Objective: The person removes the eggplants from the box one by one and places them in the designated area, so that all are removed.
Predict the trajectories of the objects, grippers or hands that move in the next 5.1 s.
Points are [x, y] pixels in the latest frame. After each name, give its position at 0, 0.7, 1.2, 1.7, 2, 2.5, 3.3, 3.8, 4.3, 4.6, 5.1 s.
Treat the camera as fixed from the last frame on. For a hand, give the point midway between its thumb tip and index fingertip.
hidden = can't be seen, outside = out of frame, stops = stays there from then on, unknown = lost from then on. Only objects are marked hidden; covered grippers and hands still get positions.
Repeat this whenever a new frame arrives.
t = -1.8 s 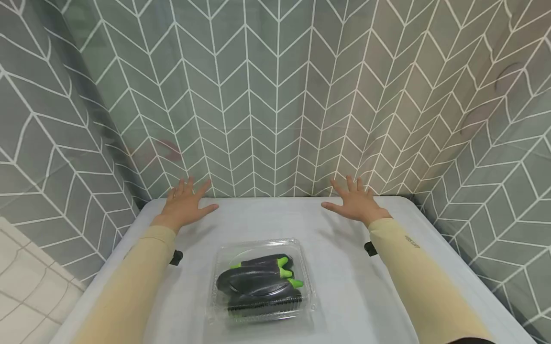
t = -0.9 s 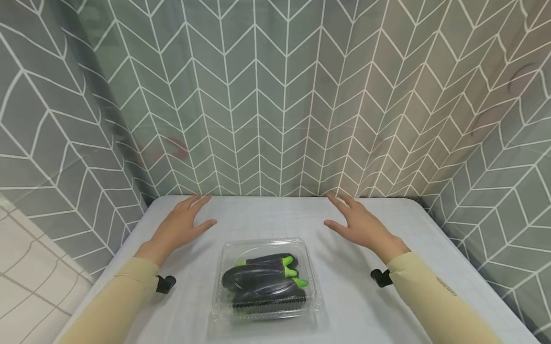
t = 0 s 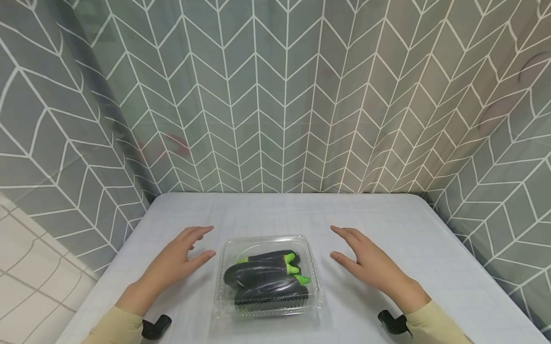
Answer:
clear plastic clamshell box: [268, 275] [268, 275] [268, 275] [267, 276] [267, 276] [266, 276] [267, 272] [266, 271] [267, 271] [266, 268] [267, 264]
left hand: [209, 241] [207, 268] [205, 286] [210, 308] [210, 315] [211, 322] [210, 316] [209, 308] [210, 305] [207, 300] [208, 259]
right hand: [331, 242] [325, 273] [324, 290] [320, 305] [321, 313] [318, 310] [315, 307] [315, 309] [315, 309] [319, 300] [323, 260]

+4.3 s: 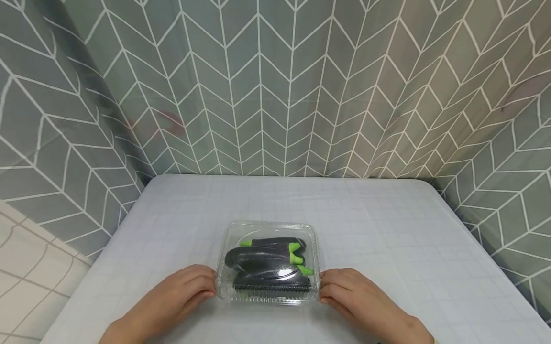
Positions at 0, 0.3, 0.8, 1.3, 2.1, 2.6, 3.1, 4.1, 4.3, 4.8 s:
clear plastic clamshell box: [269, 263] [269, 261] [270, 260] [270, 252] [270, 241] [270, 243] [270, 245] stops
left hand: [209, 301] [206, 296] [206, 255] [208, 207] [224, 195] [229, 202] [229, 209] [217, 226] [213, 238] [211, 264]
right hand: [320, 306] [325, 299] [332, 258] [326, 219] [319, 187] [307, 207] [306, 212] stops

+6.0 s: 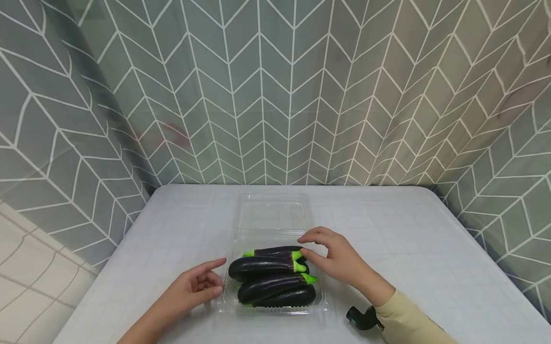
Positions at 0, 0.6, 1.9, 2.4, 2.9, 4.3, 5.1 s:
dark purple eggplant with green stem: [265, 268] [265, 267] [266, 268] [270, 264] [284, 254] [323, 247] [358, 243]
right hand: [298, 250] [285, 272] [282, 268] [286, 260] [301, 238] [325, 220] [359, 218]

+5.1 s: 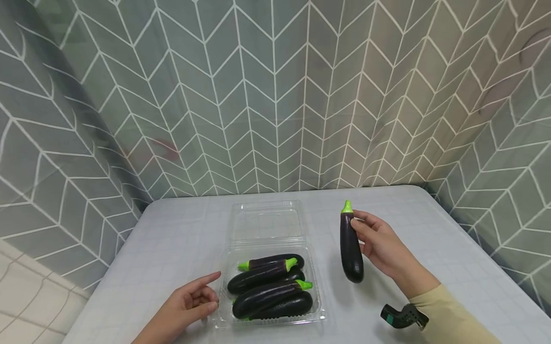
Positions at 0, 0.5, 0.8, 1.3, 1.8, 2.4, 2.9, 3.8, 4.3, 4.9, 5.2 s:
dark purple eggplant with green stem: [350, 246] [357, 241] [350, 235] [339, 229] [336, 222] stops
right hand: [349, 220] [356, 218] [350, 212] [338, 208] [333, 204] [328, 205] [327, 208] [330, 207] [341, 204] [341, 208] [333, 219]

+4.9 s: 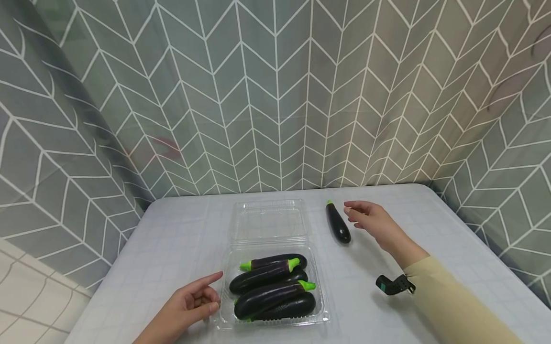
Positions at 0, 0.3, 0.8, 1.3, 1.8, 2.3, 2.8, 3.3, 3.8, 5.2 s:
dark purple eggplant with green stem: [270, 297] [270, 297] [270, 297] [270, 297] [270, 297] [270, 297] [270, 297] [270, 295] [269, 296] [277, 282]
right hand: [344, 208] [336, 219] [323, 238] [309, 253] [297, 267] [291, 277] [287, 287] [285, 293] [282, 295] [292, 279]

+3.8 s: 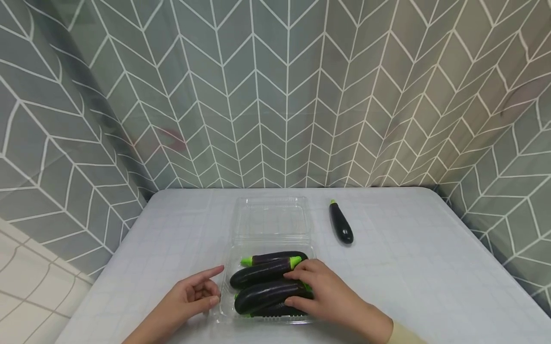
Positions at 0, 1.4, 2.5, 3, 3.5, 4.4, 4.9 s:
dark purple eggplant with green stem: [270, 293] [278, 279] [308, 276] [320, 266] [337, 256] [364, 237] [374, 228]
right hand: [283, 293] [295, 279] [311, 256] [322, 246] [340, 234] [364, 215] [374, 206]

